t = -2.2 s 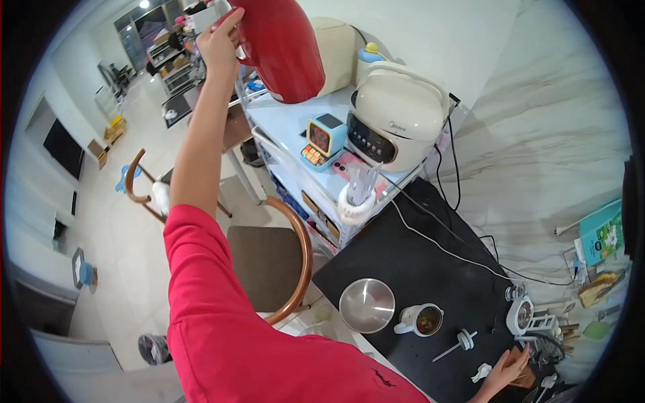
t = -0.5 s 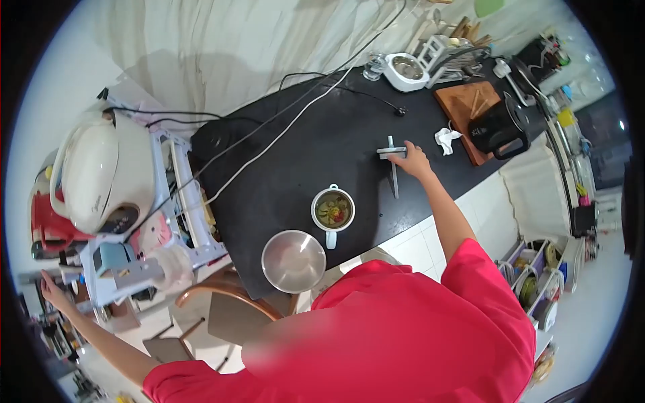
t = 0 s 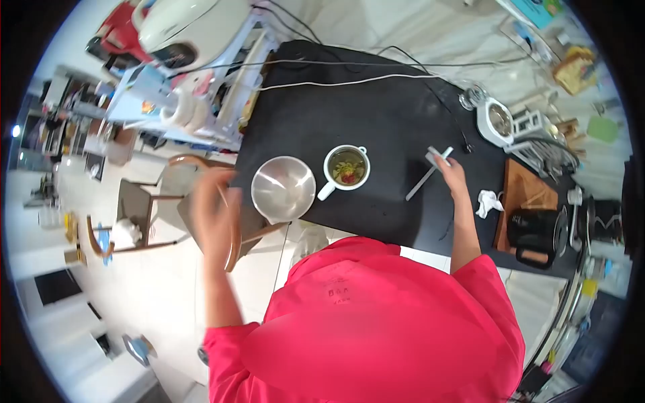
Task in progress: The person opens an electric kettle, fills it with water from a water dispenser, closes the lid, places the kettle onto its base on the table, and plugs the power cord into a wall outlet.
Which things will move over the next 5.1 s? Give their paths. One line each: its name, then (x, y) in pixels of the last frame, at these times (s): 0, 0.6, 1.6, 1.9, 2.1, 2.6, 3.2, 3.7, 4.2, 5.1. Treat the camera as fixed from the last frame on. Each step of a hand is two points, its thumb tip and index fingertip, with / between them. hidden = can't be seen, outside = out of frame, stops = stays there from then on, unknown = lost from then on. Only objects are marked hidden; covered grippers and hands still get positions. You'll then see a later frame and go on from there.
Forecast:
white mug with blue handle: (347, 168) (340, 176) stops
light blue lid with straw: (437, 161) (349, 157) (346, 165) stops
left hand: (235, 195)/(229, 174) (334, 195)/(325, 179) (332, 193)/(325, 181) (332, 193)/(328, 189) stops
right hand: (435, 154)/(444, 160) (350, 184)/(353, 139) (354, 190)/(342, 148) (357, 191)/(343, 148) (352, 192)/(344, 148) (351, 192)/(338, 138) (360, 192)/(335, 148) (354, 188)/(346, 139) (341, 189)/(358, 142) (350, 199)/(334, 154)

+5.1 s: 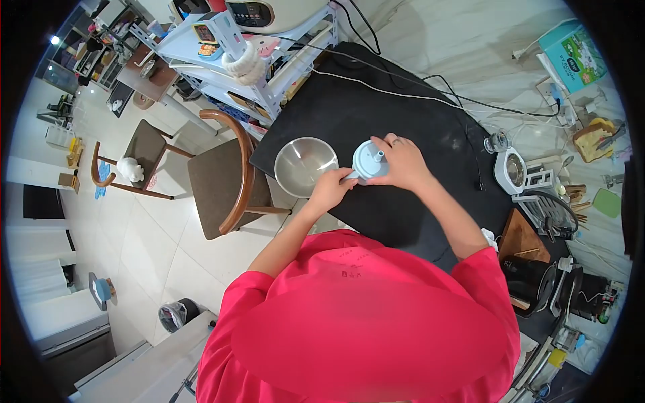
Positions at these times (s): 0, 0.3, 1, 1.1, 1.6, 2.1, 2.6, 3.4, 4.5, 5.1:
left hand: (355, 181)/(354, 177) (354, 181)/(355, 176) (355, 179)/(355, 175) (356, 180)/(354, 175) (355, 179)/(355, 176) (353, 179)/(352, 172) (354, 179)/(355, 174) (358, 182)/(357, 181) (367, 189)/(361, 184) (362, 182)/(357, 178)
right hand: (371, 189)/(369, 144) (392, 183)/(382, 137) (383, 183)/(374, 133) (384, 182)/(371, 133) (384, 180)/(387, 126) (363, 179)/(385, 147) (383, 184)/(372, 138) (370, 182)/(369, 140) (366, 184)/(387, 139) (363, 177)/(381, 141)

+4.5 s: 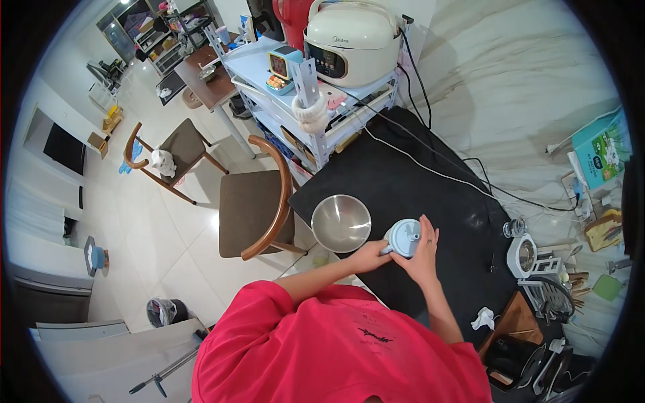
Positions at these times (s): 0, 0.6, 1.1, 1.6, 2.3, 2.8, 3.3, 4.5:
white mug with blue handle: (397, 242) (398, 241) (407, 247) (234, 120) (238, 21) (252, 20) (257, 21) (272, 22)
light blue lid with straw: (406, 238) (406, 235) (415, 236) (211, 97) (248, 21) (263, 23) stops
left hand: (393, 258)/(388, 252) (390, 250)/(385, 245) (398, 255)/(391, 250) (211, 140)/(203, 139) (256, 31)/(248, 39) (269, 33)/(261, 39) stops
right hand: (394, 255)/(423, 219) (393, 247)/(417, 219) (397, 247)/(435, 218) (420, 238)/(451, 208) (408, 240)/(441, 217) (399, 228)/(427, 201) (396, 226)/(426, 201) (404, 234)/(437, 213)

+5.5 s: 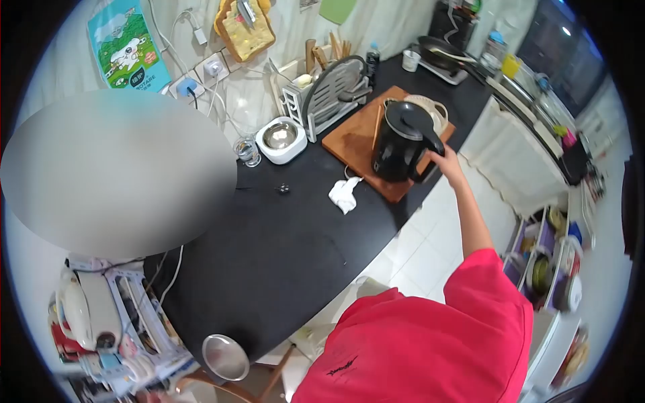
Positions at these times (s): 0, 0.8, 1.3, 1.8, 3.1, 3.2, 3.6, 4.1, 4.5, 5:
black electric kettle: (403, 141) (363, 398) (474, 397) outside outside outside (448, 402) (460, 388) (474, 397) (480, 398)
wooden chair with brown seat: (242, 385) (242, 385) (242, 385) (242, 385) (242, 385) (242, 385) (248, 383) (279, 390) (319, 374) (333, 360)
left hand: (168, 384)/(162, 383) (414, 389)/(399, 383) (486, 398)/(479, 392) outside outside outside outside (488, 390)/(478, 395) (498, 381)/(493, 385) (499, 383)/(493, 387)
right hand: (427, 151)/(427, 151) (413, 375)/(400, 378) (486, 382)/(477, 391) outside outside outside outside outside (383, 378)/(377, 378) (394, 384)/(388, 385)

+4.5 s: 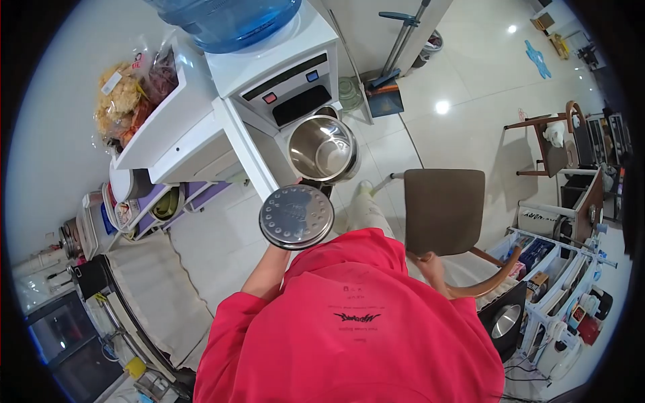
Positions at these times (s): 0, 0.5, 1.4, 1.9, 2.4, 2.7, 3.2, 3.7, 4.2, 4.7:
black electric kettle: (322, 150) (308, 121) (303, 114) (315, 112) (329, 105) (331, 105) (327, 106) stops
wooden chair with brown seat: (444, 214) (425, 217) hidden hidden hidden hidden hidden hidden hidden hidden
left hand: (293, 196)/(300, 182) (289, 185)/(297, 173) (283, 154)/(289, 141) (308, 134)/(313, 131) (320, 116)/(328, 119) (324, 118)/(331, 122) (331, 117)/(327, 119) (327, 118)/(322, 117) stops
right hand: (420, 261)/(423, 259) (410, 236)/(414, 233) (343, 7)/outside (330, 66)/(335, 37) (319, 78)/(335, 44) (316, 77)/(334, 46) (316, 76)/(332, 49) stops

